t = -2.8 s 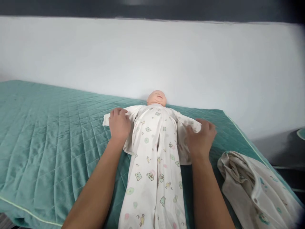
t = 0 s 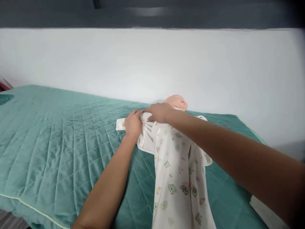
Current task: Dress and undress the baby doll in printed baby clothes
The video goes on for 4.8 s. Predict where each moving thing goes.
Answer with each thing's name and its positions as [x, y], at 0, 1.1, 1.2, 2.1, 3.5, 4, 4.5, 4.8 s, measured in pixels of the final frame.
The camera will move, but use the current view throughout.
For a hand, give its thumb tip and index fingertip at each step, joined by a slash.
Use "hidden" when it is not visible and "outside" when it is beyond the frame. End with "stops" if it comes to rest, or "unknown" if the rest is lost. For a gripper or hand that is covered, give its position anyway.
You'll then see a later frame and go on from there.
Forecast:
baby doll: [173, 118] [172, 118] [174, 118] [170, 118] [159, 114] [156, 114] [159, 118] [165, 119]
bear-print baby shirt: [147, 137] [147, 138] [146, 138] [205, 147] [203, 142] [204, 142] [203, 144] [210, 143]
left hand: [138, 116]/[144, 111] [141, 122]/[144, 113] [140, 122]/[144, 113] [201, 130]/[199, 129] [195, 119]/[198, 114] [190, 121]/[195, 114] [196, 126]/[196, 122] [168, 115]/[168, 113]
right hand: [149, 119]/[146, 114] [176, 110]/[169, 107] [194, 116]/[190, 110] [206, 127]/[205, 126] [214, 127]/[213, 127] [217, 126]/[216, 126] [218, 125]/[216, 125] [201, 119]/[197, 116]

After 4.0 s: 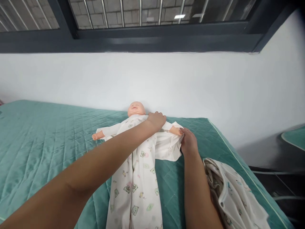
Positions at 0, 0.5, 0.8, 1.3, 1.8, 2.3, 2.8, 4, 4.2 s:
baby doll: [135, 121] [138, 124] [146, 125] stops
bear-print baby pants: [133, 175] [133, 175] [133, 175] [133, 168] [135, 170] [134, 179] [134, 190] [131, 190] [131, 188]
left hand: [157, 125]/[163, 120] [161, 130]/[163, 126] [133, 123]/[135, 121] [139, 128]/[136, 123] [140, 130]/[136, 124] [141, 132]/[136, 133] [123, 147]/[122, 146] [123, 145]/[124, 143] [123, 144]/[124, 141]
right hand: [180, 128]/[181, 128] [182, 128]/[181, 127] [163, 124]/[164, 121] [141, 134]/[144, 122] [139, 136]/[145, 123] [139, 136]/[145, 136] [147, 140]/[150, 142] [142, 158]/[148, 153] [141, 158]/[147, 153]

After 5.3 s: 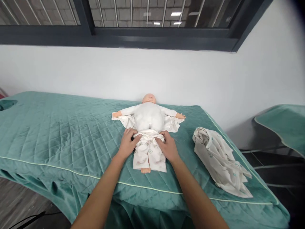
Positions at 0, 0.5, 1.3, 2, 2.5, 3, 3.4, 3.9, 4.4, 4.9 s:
baby doll: [149, 117] [149, 117] [149, 117] [149, 117] [149, 117] [153, 120] [142, 114] [96, 109] [94, 109] [94, 109]
bear-print baby pants: [150, 150] [148, 154] [146, 157] [133, 201] [94, 137] [106, 134] [106, 134] [106, 134] [108, 136] [109, 140]
left hand: [140, 134]/[138, 137] [144, 149]/[139, 143] [144, 168]/[135, 161] [101, 205]/[114, 177] [88, 102]/[84, 93] [146, 122]/[147, 123] [127, 106]/[134, 112] [88, 107]/[91, 114] [121, 126]/[123, 124] [125, 121]/[133, 117]
right hand: [156, 137]/[158, 137] [157, 147]/[161, 154] [157, 169]/[156, 160] [159, 199]/[155, 188] [95, 115]/[103, 106] [150, 103]/[160, 97] [139, 95]/[146, 97] [105, 94]/[110, 92] [124, 121]/[127, 122] [134, 125]/[138, 120]

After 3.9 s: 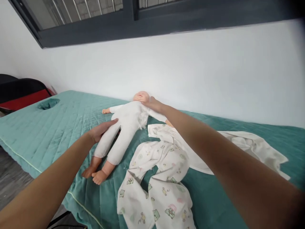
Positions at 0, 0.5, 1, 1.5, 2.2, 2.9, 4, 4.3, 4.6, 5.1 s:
bear-print baby pants: [160, 178] [158, 188] [192, 228] [191, 185] [200, 204] hidden hidden hidden outside outside
bear-print baby shirt: [198, 153] [198, 153] [198, 153] [198, 153] [279, 187] hidden hidden hidden outside outside
left hand: [120, 119]/[122, 127] [163, 155]/[166, 151] [195, 173]/[215, 169] [190, 139]/[192, 135] [230, 171]/[242, 182] unknown
right hand: [141, 102]/[146, 98] [168, 148]/[173, 150] [243, 215]/[232, 184] [219, 155]/[224, 149] [239, 155]/[235, 156] unknown

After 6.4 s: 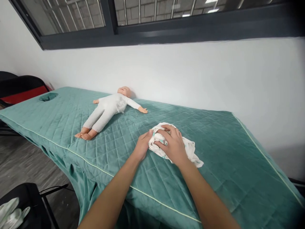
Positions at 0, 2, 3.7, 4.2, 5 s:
teal-print baby shirt: [183, 148] [175, 158] [171, 139] [163, 137] [165, 130]
teal-print baby pants: [162, 136] [252, 169] [260, 174] stops
left hand: [153, 130]/[159, 132] [154, 130]/[153, 128] [145, 110]/[136, 111] [161, 129]/[161, 128] [162, 119]/[160, 110]
right hand: [155, 140]/[156, 131] [236, 158]/[260, 147] [202, 116]/[207, 114] [169, 129]/[175, 125] [171, 123]/[181, 117]

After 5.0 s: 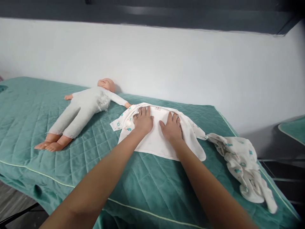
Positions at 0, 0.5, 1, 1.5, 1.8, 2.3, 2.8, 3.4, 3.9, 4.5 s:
teal-print baby shirt: [159, 132] [161, 127] [158, 128] [157, 128] [158, 127] [158, 128] [159, 129] [165, 129] stops
left hand: [153, 116]/[150, 107] [155, 112]/[151, 103] [152, 112]/[148, 107] [151, 113]/[146, 109] [151, 118]/[145, 112] [151, 130]/[149, 121] [136, 131]/[132, 126] [128, 121]/[126, 118] [113, 106]/[118, 104] [139, 126]/[137, 124]
right hand: [162, 121]/[171, 113] [165, 117]/[175, 109] [164, 117]/[173, 113] [162, 118]/[171, 114] [161, 123]/[168, 117] [158, 137]/[163, 128] [147, 113]/[151, 110] [148, 107]/[148, 105] stops

